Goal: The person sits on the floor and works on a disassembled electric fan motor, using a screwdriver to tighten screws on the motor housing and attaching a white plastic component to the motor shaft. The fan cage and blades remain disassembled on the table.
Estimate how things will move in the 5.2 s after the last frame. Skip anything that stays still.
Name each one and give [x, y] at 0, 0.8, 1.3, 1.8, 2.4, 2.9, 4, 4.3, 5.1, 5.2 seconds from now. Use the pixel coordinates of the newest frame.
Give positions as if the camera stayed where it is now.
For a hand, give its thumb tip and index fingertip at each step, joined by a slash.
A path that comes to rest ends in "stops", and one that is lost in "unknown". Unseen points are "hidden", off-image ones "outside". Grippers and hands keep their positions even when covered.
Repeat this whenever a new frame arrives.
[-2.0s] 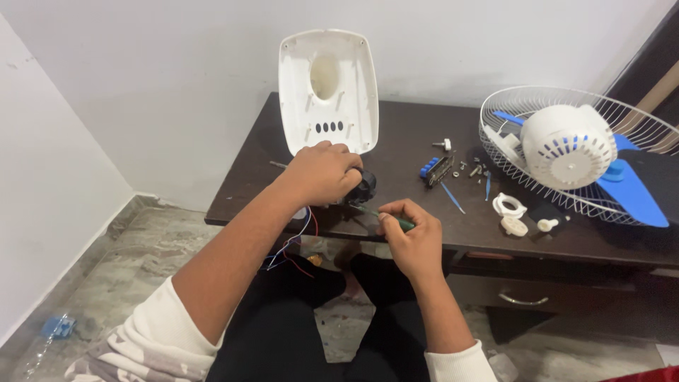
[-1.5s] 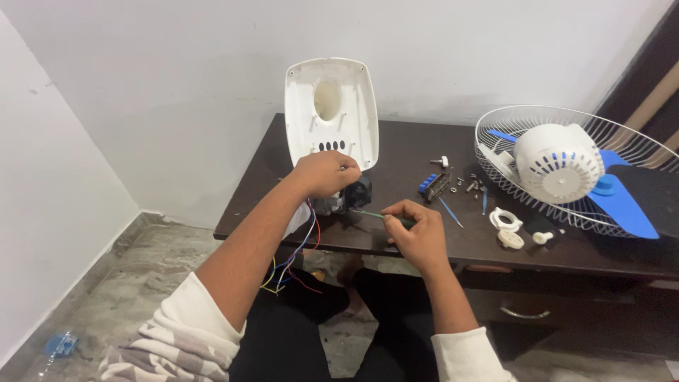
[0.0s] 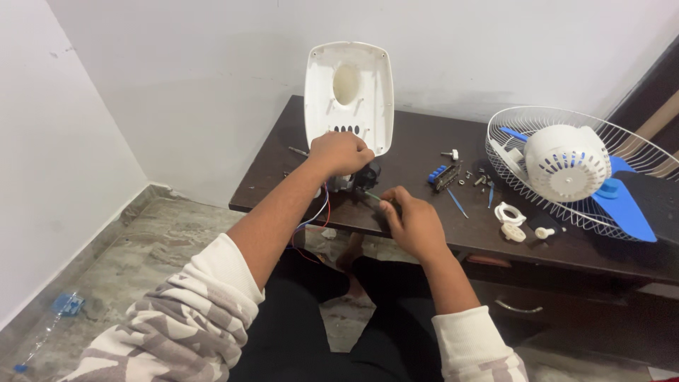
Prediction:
green-handled screwdriver: [386, 203] [383, 199] [385, 199] [410, 197] hidden hidden [396, 195] stops
left hand: [370, 154]/[364, 161] [355, 155]/[356, 162] [355, 155]/[353, 161] [350, 151]/[350, 157] [344, 159]/[345, 158] [350, 158]/[352, 165] [354, 166]/[350, 159] stops
right hand: [381, 201]/[386, 195] [377, 193]/[377, 199] [377, 189]/[371, 204] [410, 197]/[406, 194] [360, 186]/[378, 158] [353, 190]/[367, 163] [379, 175]/[390, 156] [470, 178]/[471, 170] [498, 183]/[492, 183] [493, 179]/[496, 186]

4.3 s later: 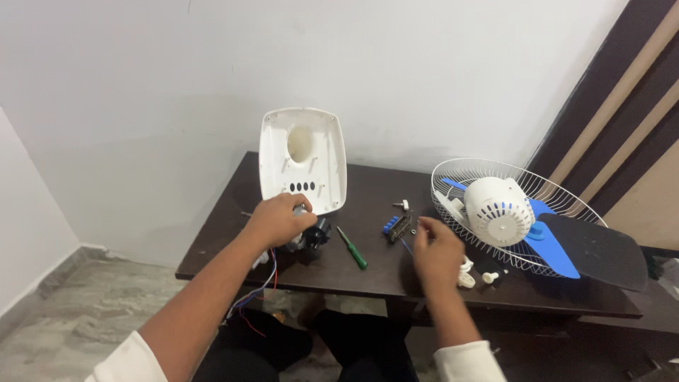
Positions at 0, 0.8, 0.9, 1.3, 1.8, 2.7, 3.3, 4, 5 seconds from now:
right hand: [421, 226]/[421, 219] [448, 227]/[444, 228] [443, 224]/[446, 230] [444, 227]/[444, 229] [435, 229]/[437, 232] [431, 224]/[434, 226] [426, 224]/[431, 225] [418, 209]/[419, 201] [354, 206]/[353, 196]

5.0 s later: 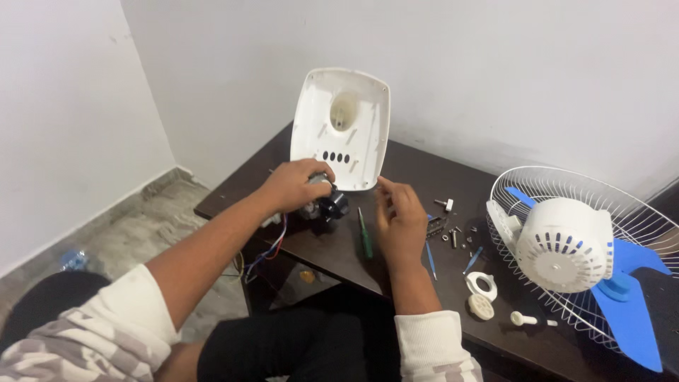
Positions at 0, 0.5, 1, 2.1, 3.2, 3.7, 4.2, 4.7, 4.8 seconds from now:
left hand: [327, 190]/[331, 181] [329, 189]/[329, 180] [332, 187]/[331, 180] [330, 188]/[328, 176] [329, 188]/[330, 175] [329, 211]/[332, 186] [334, 208]/[334, 184] stops
right hand: [378, 192]/[380, 180] [334, 201]/[339, 195] [327, 202]/[329, 194] [328, 203]/[334, 197] [353, 200]/[352, 205] [348, 199]/[349, 204] [351, 199]/[351, 205] [343, 197]/[345, 204] [343, 196]/[345, 204]

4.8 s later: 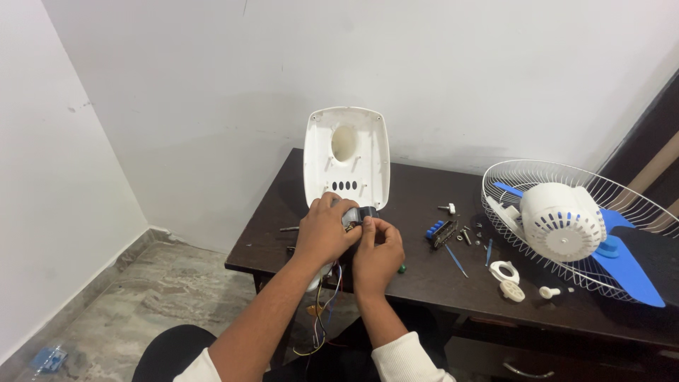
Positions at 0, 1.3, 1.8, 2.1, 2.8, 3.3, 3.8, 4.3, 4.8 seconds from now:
green-handled screwdriver: [399, 264] [399, 264] [399, 264] [399, 264] [399, 264] [399, 264] [405, 252] [410, 241] [416, 229]
right hand: [368, 218]/[369, 224] [366, 222]/[366, 222] [368, 225]/[368, 217] [366, 228]/[365, 221] [365, 236]/[367, 225] [364, 234]/[366, 227] [365, 230]/[364, 225] [378, 245]/[386, 231] [415, 232]/[412, 228]

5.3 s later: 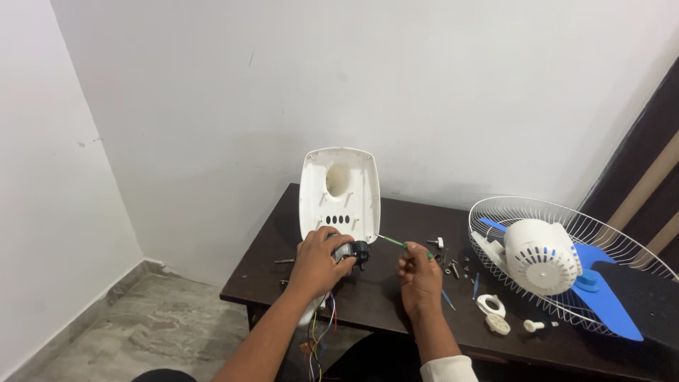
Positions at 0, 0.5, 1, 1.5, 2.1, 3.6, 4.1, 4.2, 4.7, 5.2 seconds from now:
green-handled screwdriver: [411, 248] [396, 254] [393, 250] stops
right hand: [412, 247]/[410, 250] [395, 252]/[392, 253] [396, 246]/[395, 256] [399, 242]/[392, 256] [398, 246]/[392, 261] [394, 247]/[397, 261] [391, 252]/[397, 249] [391, 249]/[395, 255] [406, 252]/[394, 251] [400, 247]/[398, 254]

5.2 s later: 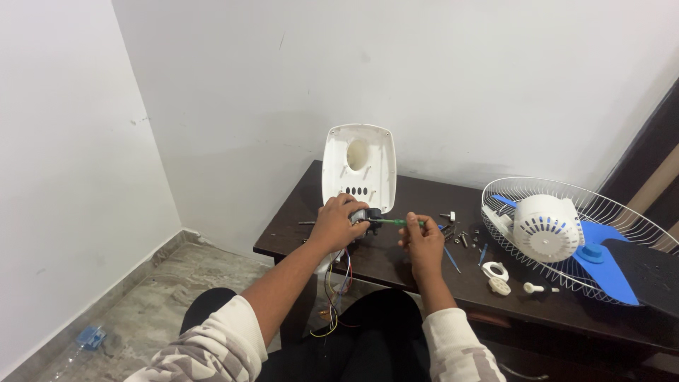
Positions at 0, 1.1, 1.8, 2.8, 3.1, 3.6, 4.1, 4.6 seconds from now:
right hand: [410, 215]/[408, 221] [411, 216]/[410, 218] [409, 220]/[410, 222] [406, 218]/[409, 219] [401, 221]/[405, 219] [407, 219]/[401, 230] [405, 227]/[405, 226] [417, 220]/[405, 220]

